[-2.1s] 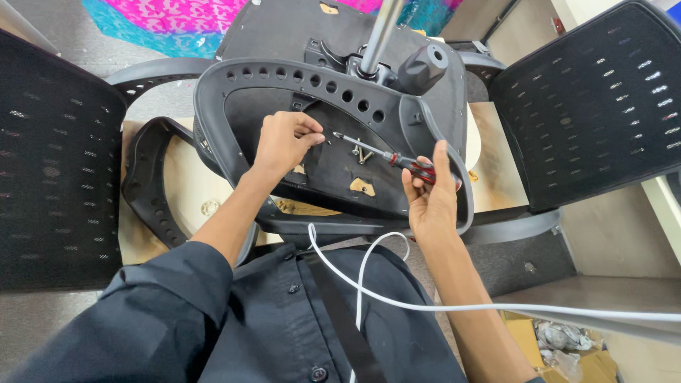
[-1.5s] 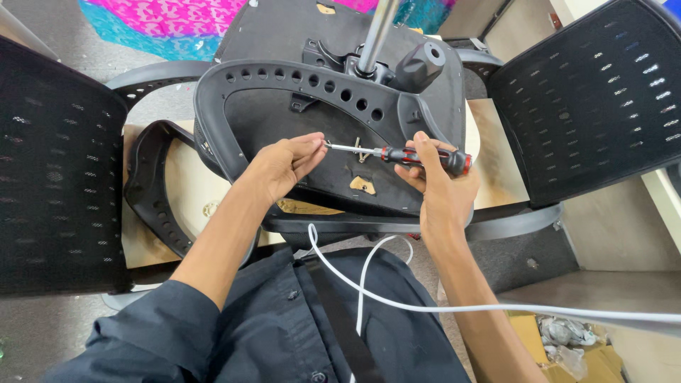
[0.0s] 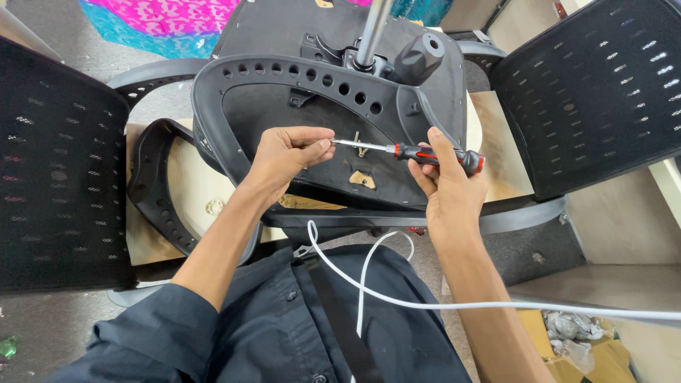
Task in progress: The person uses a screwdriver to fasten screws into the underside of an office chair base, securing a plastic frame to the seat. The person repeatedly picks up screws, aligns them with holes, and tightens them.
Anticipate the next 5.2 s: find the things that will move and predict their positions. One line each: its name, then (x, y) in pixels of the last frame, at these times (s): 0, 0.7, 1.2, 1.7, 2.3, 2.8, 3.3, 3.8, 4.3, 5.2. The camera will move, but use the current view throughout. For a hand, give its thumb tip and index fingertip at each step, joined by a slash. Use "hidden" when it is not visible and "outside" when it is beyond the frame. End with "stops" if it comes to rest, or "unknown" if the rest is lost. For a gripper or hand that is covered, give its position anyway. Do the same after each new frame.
red and black screwdriver: (411, 153) (406, 156) (411, 149) (442, 132) (429, 104) (421, 109) (412, 126) (407, 124) (405, 129) (400, 129)
black plastic armrest frame with holes: (303, 74) (303, 74) (303, 74) (317, 75) (308, 84) (294, 100) (288, 108) stops
small metal screw: (333, 140) (330, 136) (335, 124) (372, 122) (365, 115) (354, 119) (348, 130) stops
left hand: (326, 143)/(331, 133) (324, 139)/(327, 128) (321, 133)/(325, 123) (352, 109)/(356, 119) (349, 110)/(356, 119) (340, 119)/(347, 131) (336, 123)/(341, 135) stops
right hand: (436, 133)/(436, 143) (418, 148)/(416, 146) (428, 143)/(427, 142) (437, 126)/(442, 121) (411, 95)/(419, 98) (405, 101)/(411, 101) (396, 118)/(400, 118) (389, 118)/(397, 117) (378, 117)/(399, 129) (371, 119)/(408, 138)

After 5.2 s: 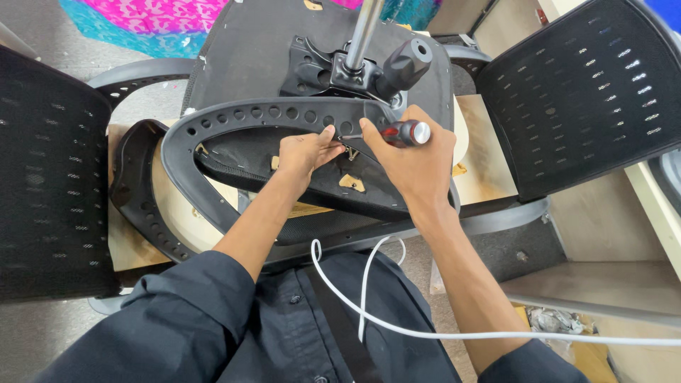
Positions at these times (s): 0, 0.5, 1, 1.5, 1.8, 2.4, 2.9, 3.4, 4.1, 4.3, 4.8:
red and black screwdriver: (394, 133) (394, 133) (400, 132) (392, 136) (382, 138) (388, 139) (383, 129) (380, 129) (377, 131) (378, 134) (382, 138)
right hand: (365, 122)/(401, 141) (374, 145)/(379, 124) (370, 126)/(389, 128) (392, 146)/(389, 127) (386, 127)/(390, 134) (399, 160)/(395, 134) (388, 119)/(398, 106) (380, 112)/(389, 116) (384, 122)/(389, 115) (379, 104)/(393, 110) (392, 156)/(388, 130)

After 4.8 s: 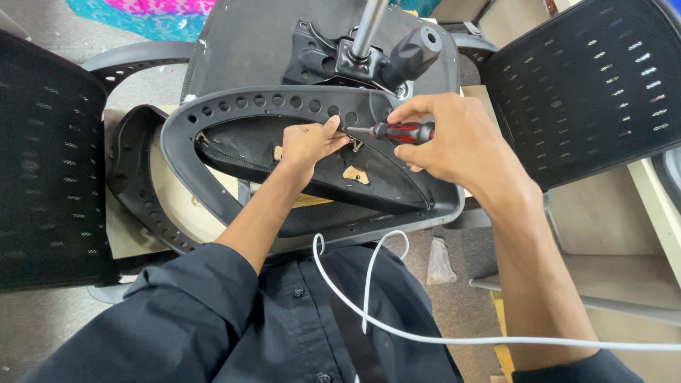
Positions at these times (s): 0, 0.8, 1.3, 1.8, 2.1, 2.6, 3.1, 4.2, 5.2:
red and black screwdriver: (389, 132) (394, 116) (388, 124) (387, 120) (389, 121) (380, 125) (389, 125) (383, 121) (383, 120)
right hand: (400, 150)/(395, 124) (386, 115)/(393, 107) (387, 131)/(387, 115) (382, 123)/(396, 112) (400, 134)/(390, 108) (387, 121)/(397, 130) (387, 138)/(382, 113) (389, 114)/(386, 122) (380, 118)/(399, 116)

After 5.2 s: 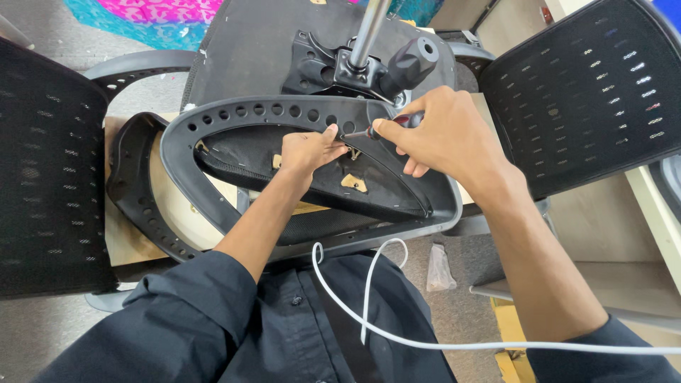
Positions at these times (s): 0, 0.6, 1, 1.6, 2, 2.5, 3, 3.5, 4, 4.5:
red and black screwdriver: (383, 129) (382, 130) (380, 128) (383, 125) (384, 126) (383, 118) (384, 119) (386, 115) (381, 117) (381, 125)
right hand: (380, 127)/(399, 125) (380, 143)/(382, 121) (376, 126)/(386, 122) (384, 127)/(390, 118) (386, 145)/(369, 109) (380, 114)/(393, 114) (379, 135)/(378, 115) (378, 119)/(390, 111) (377, 122)/(385, 113) (383, 146)/(370, 108)

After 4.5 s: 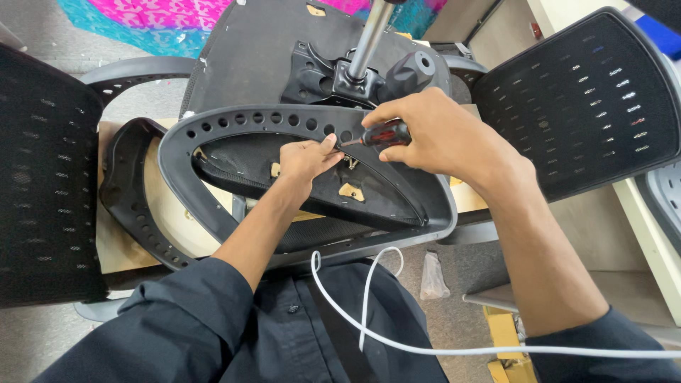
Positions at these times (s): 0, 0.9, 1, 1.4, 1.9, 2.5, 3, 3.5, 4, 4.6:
right hand: (381, 156)/(368, 118) (387, 147)/(370, 126) (378, 146)/(368, 123) (369, 133)/(384, 138) (372, 141)/(382, 131) (385, 150)/(372, 130) (369, 142)/(383, 132) (372, 142)/(385, 130) (387, 151)/(370, 130) (377, 162)/(365, 131)

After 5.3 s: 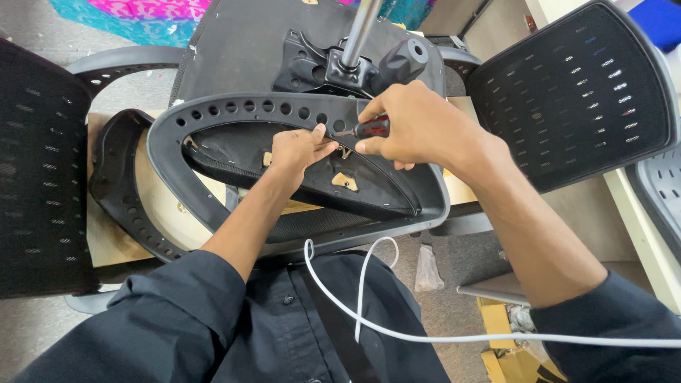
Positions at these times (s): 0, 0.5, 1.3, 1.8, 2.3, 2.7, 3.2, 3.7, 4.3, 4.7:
red and black screwdriver: (366, 130) (366, 130) (366, 127) (365, 132) (368, 118) (369, 110) (371, 119) (374, 111) (387, 118) (385, 112)
right hand: (368, 152)/(372, 123) (371, 150)/(367, 124) (362, 143)/(357, 117) (360, 155)/(352, 123) (352, 130)/(365, 113) (351, 103)/(372, 117) (354, 133)/(368, 115) (342, 104)/(354, 106) (355, 113)/(370, 119) (381, 71)/(384, 112)

